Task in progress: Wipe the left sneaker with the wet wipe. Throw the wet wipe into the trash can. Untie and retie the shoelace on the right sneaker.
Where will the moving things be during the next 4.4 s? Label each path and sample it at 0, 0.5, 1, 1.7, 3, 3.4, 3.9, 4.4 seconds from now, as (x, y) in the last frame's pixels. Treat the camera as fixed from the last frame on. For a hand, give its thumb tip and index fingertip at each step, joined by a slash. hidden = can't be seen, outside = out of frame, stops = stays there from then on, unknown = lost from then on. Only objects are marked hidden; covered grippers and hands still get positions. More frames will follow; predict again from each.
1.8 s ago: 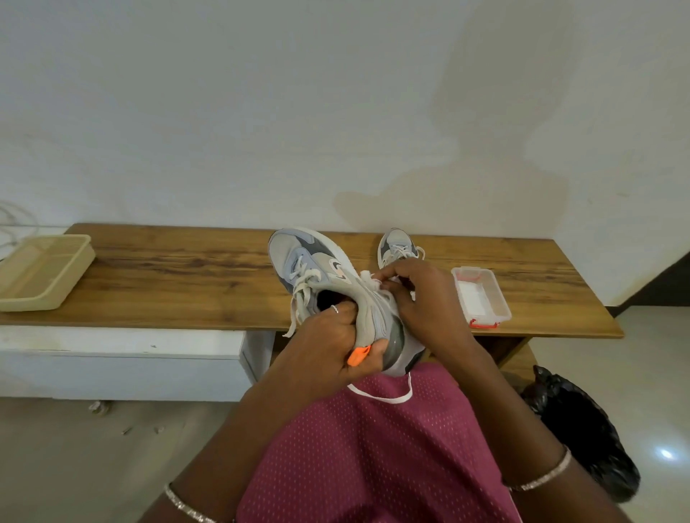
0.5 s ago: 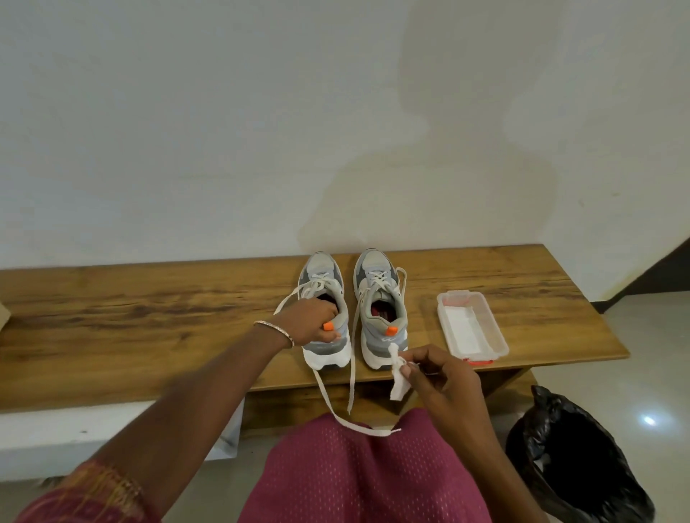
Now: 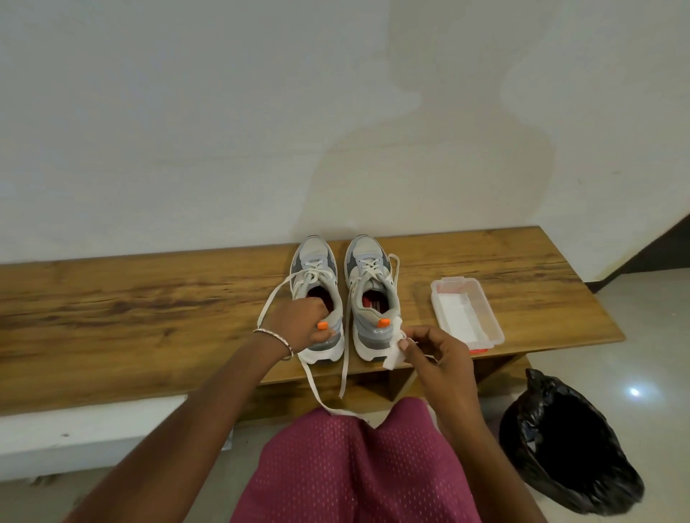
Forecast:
grey sneaker with white laces and orange heel tab: (317, 297) (317, 299) (317, 299) (317, 299) (315, 292) (301, 307) (286, 322) (283, 323)
grey sneaker with white laces and orange heel tab: (372, 295) (372, 295) (372, 295) (372, 295) (369, 294) (366, 314) (353, 348) (356, 345)
white wet wipe: (395, 348) (448, 359) (625, 440) (593, 467) hidden hidden hidden hidden
left hand: (332, 329)/(321, 320) (448, 355)/(451, 348) (604, 437)/(606, 433) (551, 429)/(554, 429) (330, 333)/(326, 309) (306, 349)/(309, 326) (304, 367)/(303, 330) (350, 338)/(341, 315)
right hand: (403, 340)/(402, 328) (462, 363)/(471, 351) (642, 446)/(647, 441) (626, 473)/(622, 459) (376, 334)/(379, 308) (375, 355)/(372, 335) (367, 393)/(366, 360) (369, 324)/(361, 321)

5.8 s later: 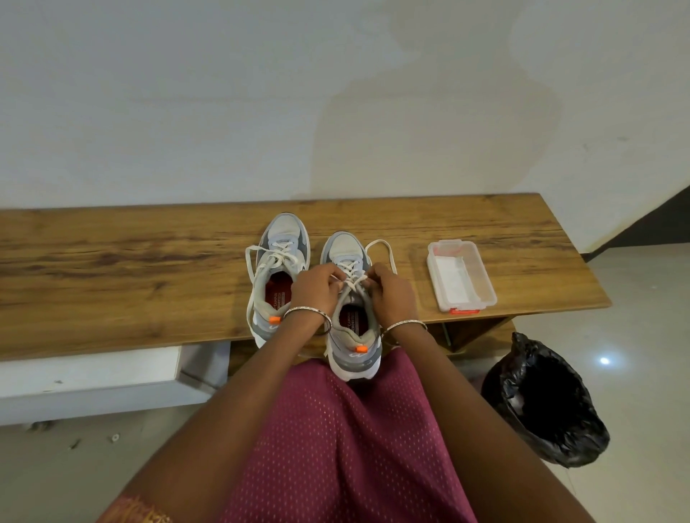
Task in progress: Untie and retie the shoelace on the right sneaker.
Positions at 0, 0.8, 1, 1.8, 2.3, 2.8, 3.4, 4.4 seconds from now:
left hand: (338, 282)/(344, 279) (335, 284)/(338, 276) (336, 285)/(339, 276) (335, 283)/(335, 284) (334, 280)/(338, 280) (333, 279)/(335, 277) (370, 297)/(337, 281) (383, 305)/(358, 280)
right hand: (366, 281)/(367, 278) (367, 294)/(365, 283) (367, 294)/(365, 283) (371, 295)/(364, 284) (373, 300)/(365, 284) (371, 298)/(361, 285) (381, 265)/(389, 299) (387, 231)/(381, 241)

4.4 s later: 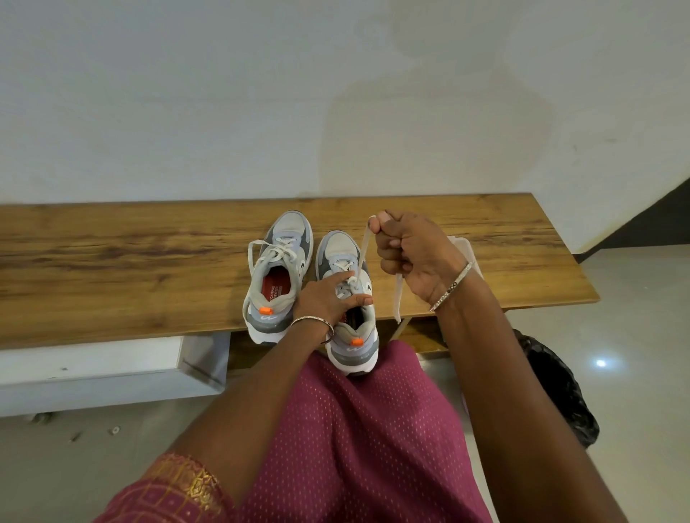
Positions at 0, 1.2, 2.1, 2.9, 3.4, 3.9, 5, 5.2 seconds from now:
grey sneaker with white laces and orange heel tab: (347, 302) (345, 302) (345, 306) (343, 347) (344, 364) (346, 358) (348, 346) (349, 356)
left hand: (378, 295)/(355, 273) (356, 181)/(363, 206) (351, 125)/(352, 168) (308, 116)/(350, 96) (364, 14)/(387, 36) (392, 44)/(403, 46) (407, 105)/(391, 101) (414, 104)/(410, 120)
right hand: (380, 222)/(374, 230) (330, 305)/(362, 296) (349, 289)/(379, 291) (460, 138)/(418, 139) (432, 47)/(422, 66) (429, 48)/(424, 46) (412, 127)/(395, 120) (418, 126)/(398, 127)

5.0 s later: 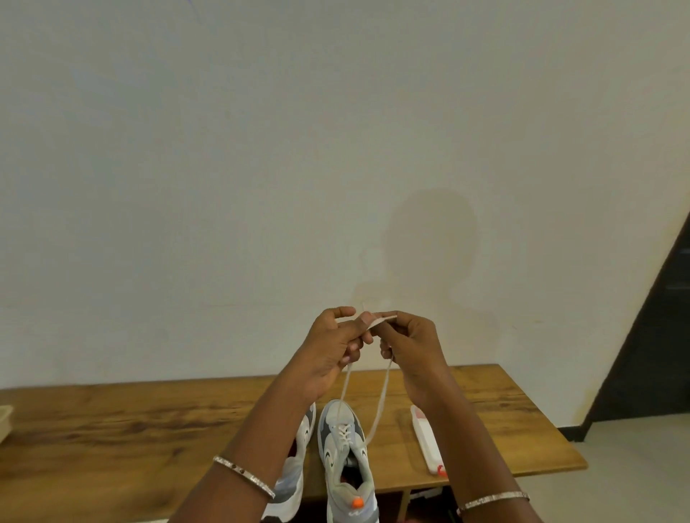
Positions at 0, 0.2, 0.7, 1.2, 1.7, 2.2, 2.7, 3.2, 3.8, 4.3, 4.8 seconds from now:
left hand: (370, 315)/(363, 312) (373, 315)/(373, 321) (380, 319)/(373, 320) (359, 326)/(363, 323) (366, 311)/(364, 319) (299, 315)/(298, 315) (322, 353)/(313, 373) (348, 401)/(332, 399) (301, 425)/(288, 436) (327, 439)/(302, 455) (340, 439)/(338, 429)
right hand: (374, 324)/(366, 321) (376, 324)/(367, 324) (381, 310)/(372, 328) (381, 315)/(379, 327) (369, 324)/(361, 340) (470, 341)/(477, 352) (409, 407)/(424, 426) (380, 389)/(389, 389) (400, 460)/(412, 476) (379, 469)/(387, 471) (359, 450)/(364, 454)

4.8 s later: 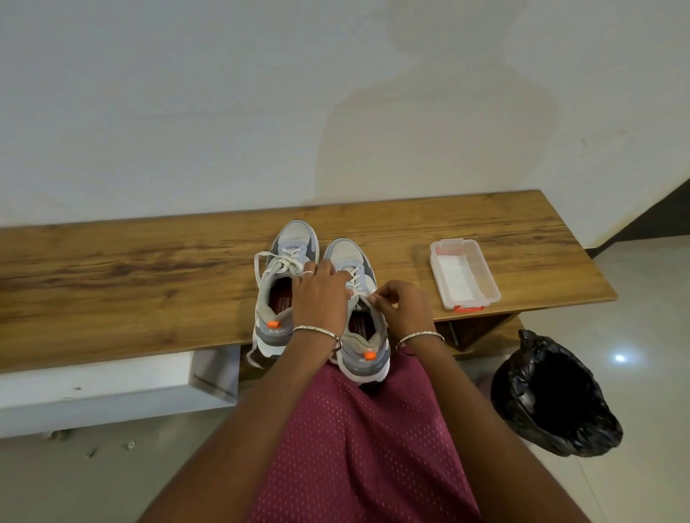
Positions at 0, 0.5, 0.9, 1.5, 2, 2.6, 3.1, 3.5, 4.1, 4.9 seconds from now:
left hand: (348, 287)/(345, 276) (340, 302)/(339, 289) (341, 301)/(341, 293) (352, 271)/(357, 285) (353, 281)/(362, 274) (357, 282)/(357, 278) (358, 278)/(352, 276) (349, 286)/(355, 283) (347, 275)/(342, 275) (324, 283)/(322, 282)
right hand: (370, 296)/(376, 299) (369, 298)/(379, 296) (371, 299)/(382, 297) (381, 270)/(374, 288) (372, 267)/(359, 264) (364, 276)/(364, 276) (362, 275)/(358, 279) (363, 276)/(359, 276) (361, 274)/(358, 287) (387, 293)/(392, 293)

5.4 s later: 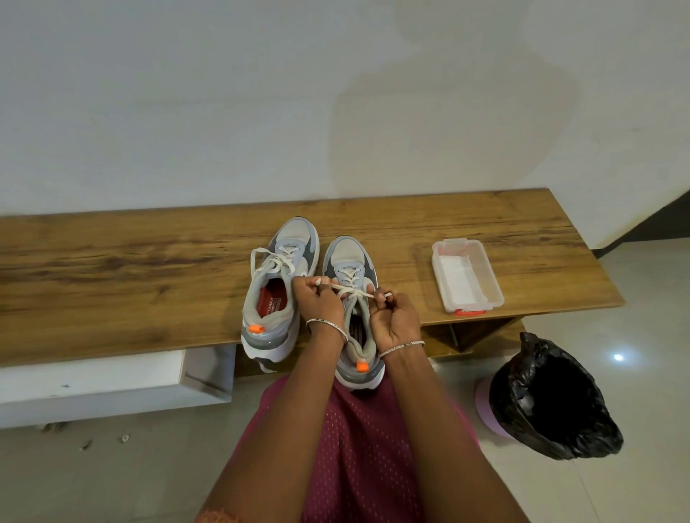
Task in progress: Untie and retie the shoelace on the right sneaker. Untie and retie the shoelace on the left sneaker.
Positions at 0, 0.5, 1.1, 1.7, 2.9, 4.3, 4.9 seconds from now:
grey sneaker with white laces and orange heel tab: (278, 290) (278, 290) (278, 290) (284, 288) (332, 307) stops
grey sneaker with white laces and orange heel tab: (354, 313) (352, 313) (391, 268) (395, 263) stops
left hand: (321, 282)/(318, 280) (338, 322)/(330, 318) (391, 279)/(380, 273) (266, 271)/(273, 268) (330, 299)/(319, 281) (314, 282)/(322, 277) (327, 281)/(334, 278)
right hand: (386, 293)/(394, 296) (362, 328)/(374, 319) (419, 276)/(413, 272) (348, 285)/(343, 281) (342, 282)/(345, 281) (350, 279)/(350, 279) (351, 283)/(356, 276)

